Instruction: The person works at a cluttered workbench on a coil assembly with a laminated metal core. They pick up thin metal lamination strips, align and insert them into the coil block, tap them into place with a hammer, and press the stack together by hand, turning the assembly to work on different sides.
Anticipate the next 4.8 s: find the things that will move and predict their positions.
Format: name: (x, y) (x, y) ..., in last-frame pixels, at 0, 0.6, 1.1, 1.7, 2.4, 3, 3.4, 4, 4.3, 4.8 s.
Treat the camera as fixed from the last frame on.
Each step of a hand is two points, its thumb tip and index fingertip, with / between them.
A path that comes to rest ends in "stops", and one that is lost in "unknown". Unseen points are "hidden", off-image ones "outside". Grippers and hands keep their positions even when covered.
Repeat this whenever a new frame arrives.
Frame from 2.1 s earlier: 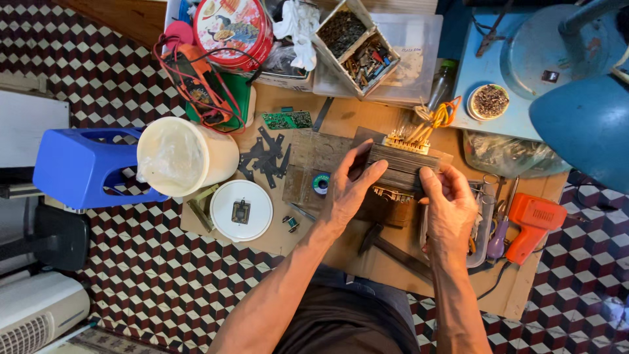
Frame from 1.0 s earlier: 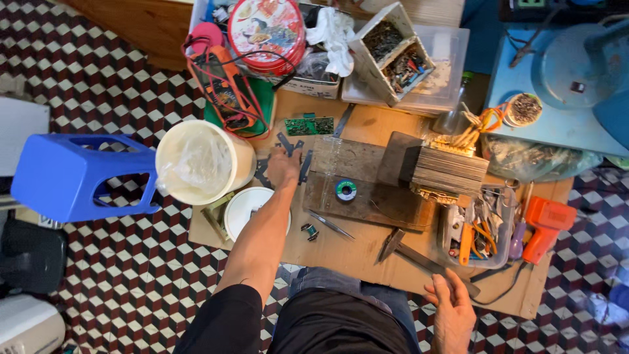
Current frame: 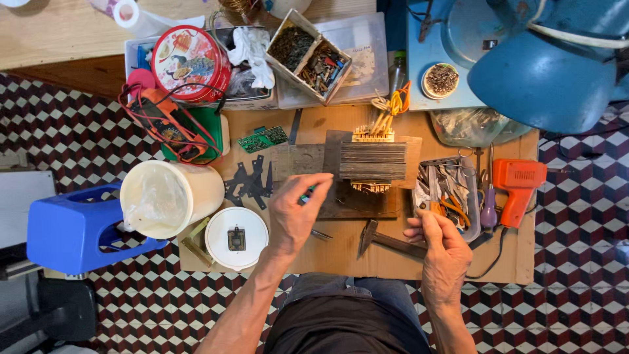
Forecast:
transformer coil with laminated core: (372, 161) (373, 168) (374, 169) (377, 166) (372, 160) (363, 157) (343, 154) stops
dark metal lamination strip: (310, 192) (374, 177) (373, 181) (374, 180) hidden hidden hidden hidden hidden hidden
left hand: (325, 182)/(324, 171) (360, 178)/(364, 169) (358, 179)/(362, 171) (354, 183)/(367, 169) (354, 171)/(334, 146) (358, 154)/(340, 135) (254, 183)/(236, 171) (251, 224)/(242, 217) (252, 242)/(236, 235) (228, 248)/(212, 247)
right hand: (429, 219)/(420, 211) (387, 191)/(397, 179) (385, 193)/(394, 182) (383, 194)/(391, 181) (387, 173)/(396, 165) (399, 157)/(405, 151) (409, 228)/(417, 221) (369, 242)/(375, 235) (323, 236)/(327, 226) (311, 227)/(314, 220)

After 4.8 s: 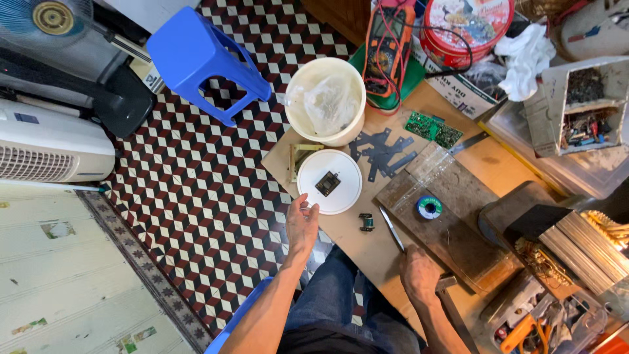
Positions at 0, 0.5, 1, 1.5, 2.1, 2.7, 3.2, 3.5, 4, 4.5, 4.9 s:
clear plastic bag: (324, 101) (331, 103) (328, 82) (507, 256) (465, 243) (444, 237) (438, 227) (439, 216) (439, 203) (413, 164) (416, 194)
bundle of dark lamination strips: hidden hidden (324, 91) (370, 139) (414, 183) hidden hidden hidden hidden hidden hidden
left hand: (319, 202)/(306, 189) (335, 105)/(329, 89) (355, 107)/(367, 92) (353, 159)/(366, 173) (409, 154)/(422, 161) (411, 158)/(421, 162) (419, 182)/(424, 177) (430, 204)/(435, 192) (441, 169)/(449, 162) (400, 104)/(411, 103) (394, 175)/(403, 183)
right hand: (398, 250)/(405, 247) (411, 255)/(425, 244) (344, 149)/(376, 119) (488, 214)/(485, 186) (427, 304)/(413, 302) (485, 288)/(470, 253) (447, 235)/(445, 207) (430, 208)/(446, 188) (421, 205)/(429, 181) (422, 222)/(420, 200) (433, 201)/(426, 189)

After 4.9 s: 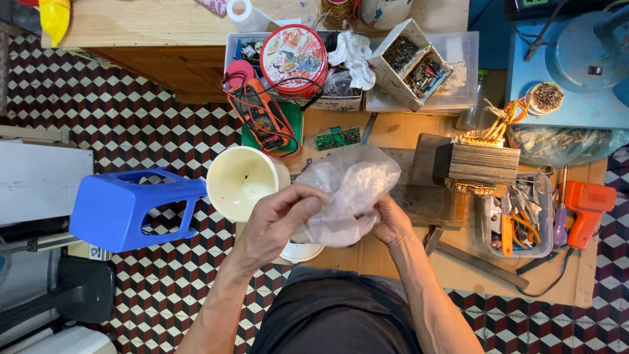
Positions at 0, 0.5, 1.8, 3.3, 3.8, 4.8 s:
clear plastic bag: (344, 195) (237, 179) stops
bundle of dark lamination strips: hidden (359, 199) (369, 172) (364, 181) stops
shiny metal lamination strip: (369, 128) (369, 128) (369, 128) (389, 153) (390, 176) (390, 176)
left hand: (311, 204)/(323, 201) (139, 166)/(149, 158) (266, 199)/(266, 204) (309, 206)/(300, 193) (289, 208)/(287, 198) (302, 162)/(288, 153)
right hand: (364, 184)/(355, 178) (364, 205)/(362, 208) (369, 180)/(377, 165) (390, 143)/(399, 139) (327, 204)/(331, 201) (313, 179)/(320, 165)

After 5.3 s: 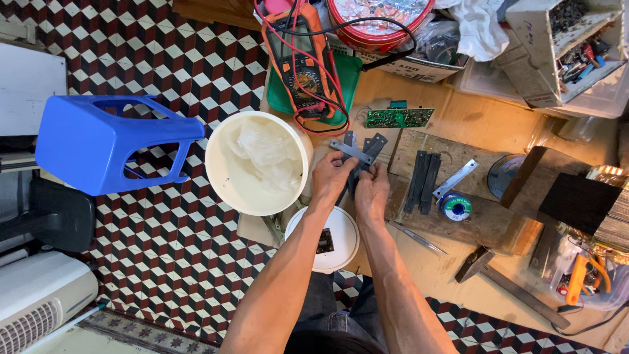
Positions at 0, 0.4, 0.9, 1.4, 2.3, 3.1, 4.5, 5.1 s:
pile of dark lamination strips: (357, 160) (367, 160) (376, 157) (358, 180) (434, 177) stops
dark metal lamination strip: hidden hidden hidden hidden (372, 187) (361, 173) (352, 191) (330, 198)
dark metal lamination strip: hidden hidden (373, 138) (373, 125) (373, 125) (354, 92) hidden hidden
left hand: (365, 146)/(346, 140) (375, 152)/(360, 140) (393, 150)/(370, 145) (378, 146)/(362, 136) (365, 177)/(355, 164) (354, 176)/(352, 166) (355, 184)/(349, 172) (326, 195)/(324, 184)
right hand: (363, 163)/(366, 147) (370, 174)/(368, 155) (367, 195)/(367, 179) (378, 219)/(376, 203) (414, 235)/(411, 228) (346, 92)/(351, 74) (351, 217)/(362, 205) (342, 216)/(345, 210)

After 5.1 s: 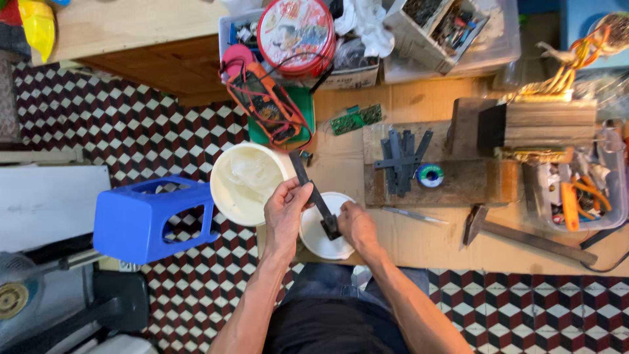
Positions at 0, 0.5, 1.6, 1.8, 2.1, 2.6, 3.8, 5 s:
transformer coil with laminated core: (548, 125) (548, 125) (548, 125) (548, 125) (548, 125) (548, 125) (548, 125) (529, 140)
white round lid with small black component: (330, 226) (331, 195) stops
dark metal lamination strip: (311, 187) (299, 184) (458, 146) (593, 194) (588, 185) (593, 188) (583, 133) (562, 141)
left hand: (308, 186)/(306, 180) (297, 183)/(296, 176) (460, 169)/(449, 152) (596, 210)/(599, 176) (554, 199)/(562, 182) (563, 212)/(569, 192) (545, 142)/(555, 126) (522, 153)/(538, 136)
right hand: (337, 209)/(340, 204) (358, 216)/(353, 217) (572, 216)/(558, 208) (593, 203)/(586, 188) (597, 182)/(588, 166) outside/(618, 168) (611, 154)/(594, 145) (541, 172)/(531, 166)

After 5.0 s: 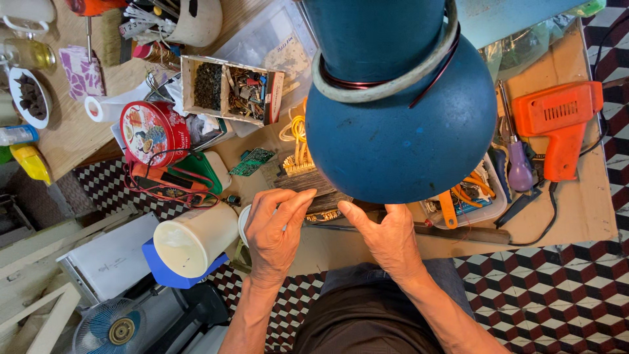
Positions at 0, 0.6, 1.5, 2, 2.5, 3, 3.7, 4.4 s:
transformer coil with laminated core: (313, 189) (312, 189) (314, 185) (309, 174) (312, 167) (312, 168) (312, 168) (318, 187)
dark metal lamination strip: hidden hidden hidden hidden hidden (266, 191) (250, 179) (318, 190)
left hand: (311, 202)/(309, 190) (308, 202)/(310, 187) (310, 199)/(308, 176) (304, 181)/(285, 150) (299, 168)/(292, 143) (268, 183)/(259, 177) (248, 197)/(246, 192) (294, 199)/(291, 190)
right hand: (343, 207)/(354, 191) (341, 207)/(353, 198) (344, 190)/(359, 160) (344, 159)/(353, 140) (351, 148)/(360, 129) (396, 161)/(409, 134) (401, 212)/(401, 198) (338, 205)/(355, 171)

